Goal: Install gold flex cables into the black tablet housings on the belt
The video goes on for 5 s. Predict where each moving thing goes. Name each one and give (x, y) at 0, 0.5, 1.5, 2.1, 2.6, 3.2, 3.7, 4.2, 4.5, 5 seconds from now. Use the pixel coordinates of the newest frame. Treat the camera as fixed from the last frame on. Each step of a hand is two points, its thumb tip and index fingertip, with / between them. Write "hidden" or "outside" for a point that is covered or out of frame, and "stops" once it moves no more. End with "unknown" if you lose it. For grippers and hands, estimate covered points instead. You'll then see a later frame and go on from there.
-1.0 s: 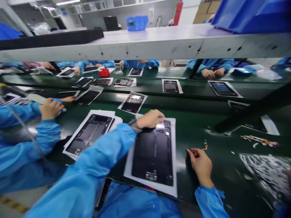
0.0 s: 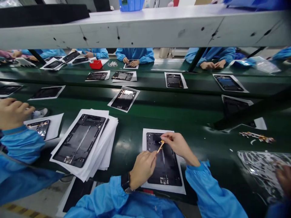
left hand: (155, 159)/(159, 152) (152, 155)/(155, 152) (159, 144)/(163, 148) (157, 147)/(159, 151) (159, 151)/(156, 157) (160, 149)/(158, 157) stops
right hand: (160, 137)/(161, 139) (157, 136)/(155, 136) (164, 150)/(159, 145) (165, 150)/(162, 148) (161, 151)/(160, 153) (163, 151)/(162, 154) (164, 152)/(163, 155) (162, 151)/(162, 154) stops

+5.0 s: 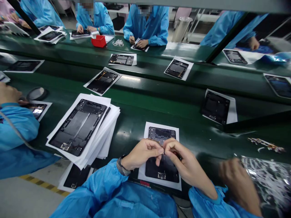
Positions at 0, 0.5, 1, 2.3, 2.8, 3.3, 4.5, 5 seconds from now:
gold flex cable: (163, 149) (163, 147) (161, 145) (160, 143) (152, 136) stops
left hand: (166, 150)/(162, 158) (164, 149)/(161, 156) (164, 148)/(163, 154) (155, 150)/(159, 141) (150, 143)/(150, 144) (151, 144)/(153, 144) (152, 150)/(155, 148) (153, 150)/(155, 148)
right hand: (168, 151)/(167, 155) (171, 150)/(168, 148) (166, 153)/(164, 147) (163, 136)/(162, 135) (152, 129)/(152, 130) (152, 131)/(156, 126) stops

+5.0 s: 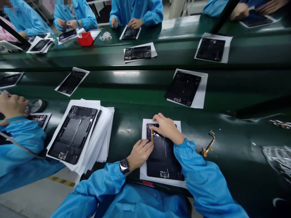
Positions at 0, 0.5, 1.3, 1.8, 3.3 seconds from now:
gold flex cable: (152, 136) (149, 134) (132, 140) (127, 141) (129, 146)
left hand: (152, 149)/(154, 146) (150, 150)/(154, 145) (145, 151)/(151, 142) (147, 158)/(148, 138) (148, 156)/(149, 138)
right hand: (151, 127)/(154, 121) (164, 131)/(161, 133) (150, 149)/(149, 150) stops

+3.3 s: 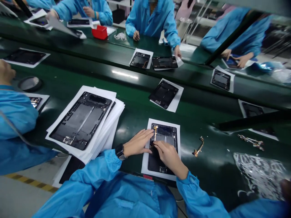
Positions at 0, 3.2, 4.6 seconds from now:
black tablet housing on white sheet: (164, 93) (152, 146) (160, 149)
gold flex cable: (155, 134) (146, 83) (146, 83)
gold flex cable: (199, 147) (231, 192) (156, 130)
left hand: (153, 151)/(157, 135) (152, 169)/(153, 169) (156, 136)/(157, 135)
right hand: (158, 146)/(153, 145) (265, 214)/(264, 209) (157, 125)/(161, 124)

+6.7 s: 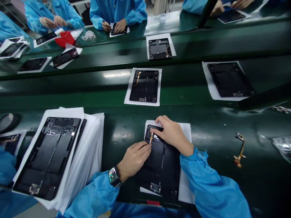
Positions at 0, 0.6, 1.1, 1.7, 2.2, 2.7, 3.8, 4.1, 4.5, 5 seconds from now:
gold flex cable: (151, 138) (151, 139) (151, 139) (149, 141) (147, 142) (146, 142) (147, 142) (147, 142) (145, 142) (145, 152)
left hand: (149, 153)/(152, 150) (150, 155)/(153, 151) (149, 153)/(151, 147) (145, 160)/(146, 159) (144, 164)/(145, 143) (145, 164)/(144, 143) (145, 164)/(145, 143) (145, 164)/(144, 143) (145, 165)/(143, 143) (163, 129)/(162, 129)
right hand: (153, 129)/(157, 124) (153, 129)/(157, 124) (153, 128)/(157, 125) (168, 154)/(172, 151) (151, 159)/(150, 158) (147, 157)/(145, 157) (149, 155)/(147, 154) (149, 156)/(147, 156) (145, 157)/(143, 157) (186, 175)/(186, 179)

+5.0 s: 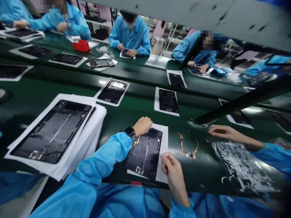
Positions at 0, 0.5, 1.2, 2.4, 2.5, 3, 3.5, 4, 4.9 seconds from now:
black tablet housing on white sheet: (145, 152) (144, 154) hidden (118, 89) stops
black tablet housing on white sheet: (168, 101) (168, 101) (168, 101) (155, 142) stops
gold flex cable: (183, 144) (184, 144) (178, 136) (222, 165) (202, 180) (150, 133) (152, 124) (147, 125) (146, 127)
right hand: (164, 153)/(163, 159) (185, 133)/(183, 133) (181, 132)/(178, 132) (217, 168)/(210, 162) (201, 173)/(194, 172) (151, 127)/(150, 129) (156, 116)/(154, 119) (147, 121)/(146, 122) (146, 123)/(148, 119)

